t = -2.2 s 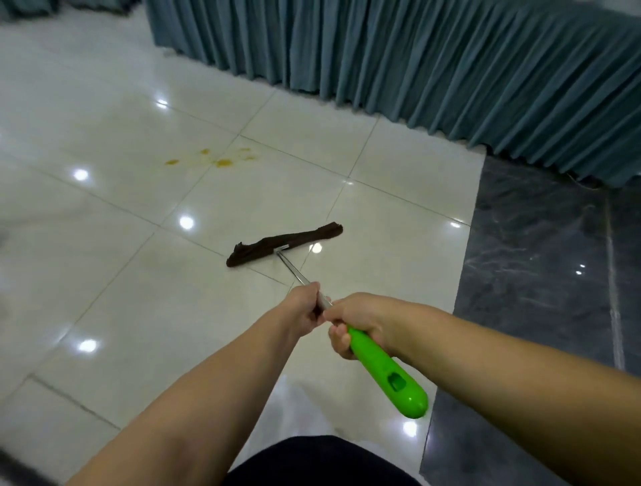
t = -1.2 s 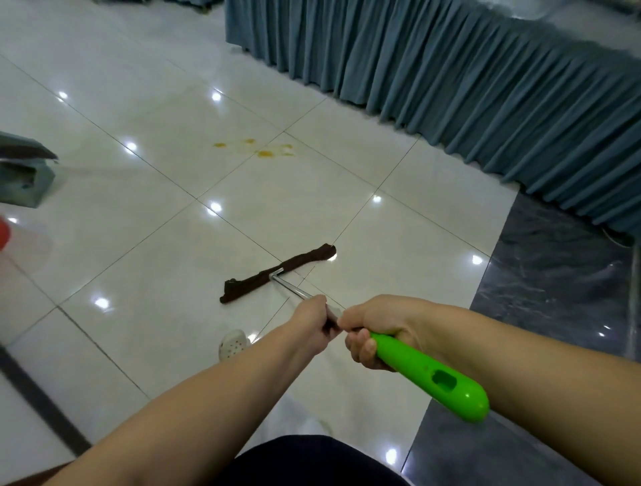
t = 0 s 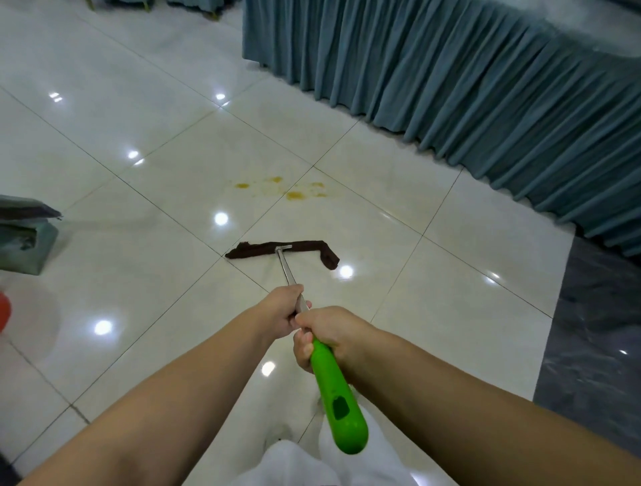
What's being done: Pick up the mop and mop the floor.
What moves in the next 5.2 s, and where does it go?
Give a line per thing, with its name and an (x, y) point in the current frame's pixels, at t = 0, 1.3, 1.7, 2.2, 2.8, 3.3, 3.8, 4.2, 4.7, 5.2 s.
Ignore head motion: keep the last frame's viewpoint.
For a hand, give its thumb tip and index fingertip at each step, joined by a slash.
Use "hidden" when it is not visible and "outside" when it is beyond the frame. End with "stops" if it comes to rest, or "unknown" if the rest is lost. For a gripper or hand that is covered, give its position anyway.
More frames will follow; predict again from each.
mop with green handle and brown cloth: (290, 278) (387, 148) (373, 109) (356, 71) (443, 93) (510, 104) (511, 103) (475, 101) (434, 95) (430, 112)
left hand: (305, 288)/(311, 292) (396, 165)/(395, 178) (382, 132)/(387, 133) (362, 94)/(367, 92) (448, 114)/(457, 110) (526, 117)/(535, 116) (523, 118)/(530, 117) (483, 112)/(490, 111) (435, 109)/(442, 108) (431, 124)/(440, 118)
right hand: (295, 328)/(288, 316) (423, 161)/(414, 151) (406, 121)/(398, 111) (382, 81)/(378, 71) (482, 103)/(477, 98) (575, 101)/(557, 103) (574, 96)/(559, 95) (525, 98)/(504, 99) (470, 95)/(455, 101) (473, 102)/(454, 108)

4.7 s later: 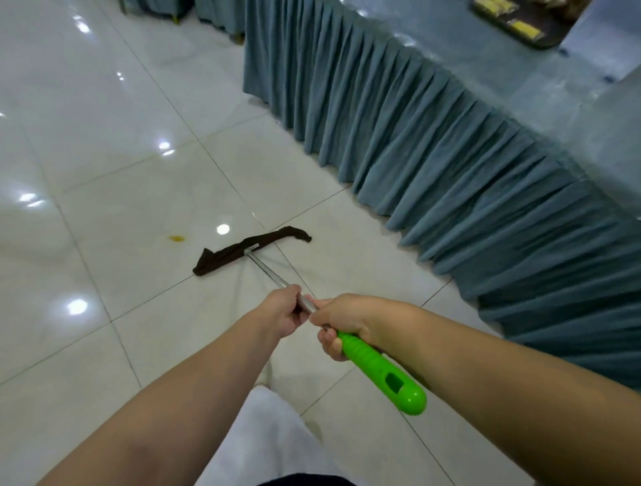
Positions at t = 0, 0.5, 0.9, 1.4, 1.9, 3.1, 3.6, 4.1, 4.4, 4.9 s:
mop with green handle and brown cloth: (281, 283) (233, 330) (180, 307) (82, 216) (40, 163) (216, 185) (212, 180) (152, 154) (87, 125) (18, 88)
left hand: (301, 289)/(305, 295) (264, 327)/(270, 330) (220, 310)/(220, 310) (125, 229)/(122, 228) (79, 179)/(78, 178) (247, 201)/(250, 202) (249, 198)/(251, 193) (186, 171)/(188, 170) (123, 144)/(126, 146) (51, 108)/(52, 106)
right hand: (312, 320)/(300, 309) (285, 354)/(264, 344) (223, 335)/(214, 335) (101, 234)/(96, 235) (53, 179)/(52, 178) (235, 190)/(233, 183) (243, 173)/(246, 171) (167, 153)/(166, 142) (87, 128)/(87, 117) (16, 92)/(18, 83)

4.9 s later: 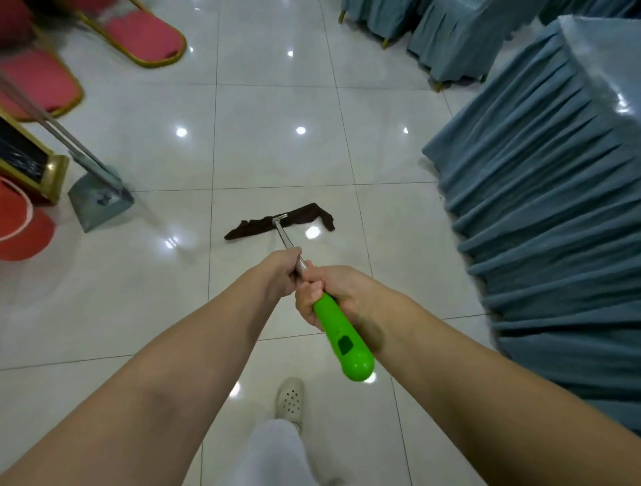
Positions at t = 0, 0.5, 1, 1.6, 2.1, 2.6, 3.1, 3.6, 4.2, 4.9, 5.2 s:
mop with green handle and brown cloth: (289, 246) (259, 283) (265, 366) (267, 439) (247, 386) (225, 291) (209, 227) (182, 228) (106, 283) outside outside
left hand: (300, 251)/(307, 263) (267, 302)/(272, 315) (280, 448)/(288, 470) outside (249, 484)/outside (200, 314)/(207, 321) (167, 213)/(174, 219) (147, 200)/(156, 203) (47, 256)/(61, 248) outside outside
right hand: (295, 277)/(301, 264) (261, 358)/(261, 331) outside outside outside (162, 378)/(160, 378) (136, 232)/(139, 234) (137, 198)/(130, 205) (27, 250)/(22, 259) unknown

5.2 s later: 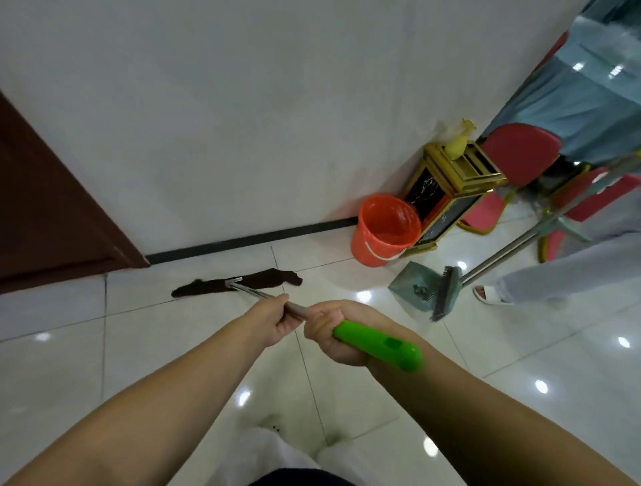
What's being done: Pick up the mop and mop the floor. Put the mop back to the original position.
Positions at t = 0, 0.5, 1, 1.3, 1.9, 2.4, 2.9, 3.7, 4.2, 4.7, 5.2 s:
mop with green handle and brown cloth: (268, 297) (270, 242) (261, 137) (229, 104) (148, 45) (139, 59) (360, 72) stops
left hand: (287, 296)/(295, 305) (275, 259)/(273, 242) (262, 164)/(263, 165) (231, 128)/(235, 124) (169, 81)/(167, 86) (156, 73)/(156, 81) (170, 108)/(163, 97) (373, 200)/(377, 198) (461, 242)/(465, 240) (527, 212)/(529, 211) (560, 189)/(558, 188)

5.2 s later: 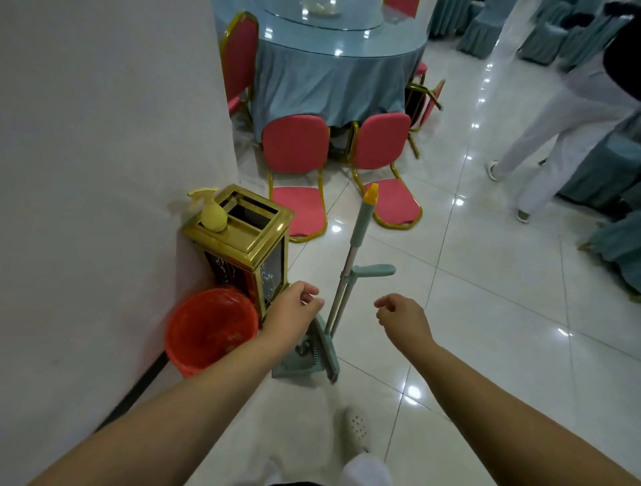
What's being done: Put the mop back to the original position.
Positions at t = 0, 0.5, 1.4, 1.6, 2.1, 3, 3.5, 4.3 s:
grey-green broom and dustpan set: (344, 286) (338, 290) (298, 321) (260, 350) (141, 416) (59, 390) (61, 380) (100, 375)
left hand: (320, 296)/(319, 289) (367, 240)/(357, 230) (299, 273)/(297, 261) (239, 309)/(234, 299) (45, 399)/(40, 387) outside outside (159, 378)/(156, 374)
right hand: (384, 307)/(376, 302) (392, 262)/(383, 260) (335, 284)/(329, 279) (292, 309)/(288, 306) (161, 359)/(159, 354) (144, 338)/(138, 333) (154, 339)/(148, 335) (220, 329)/(208, 330)

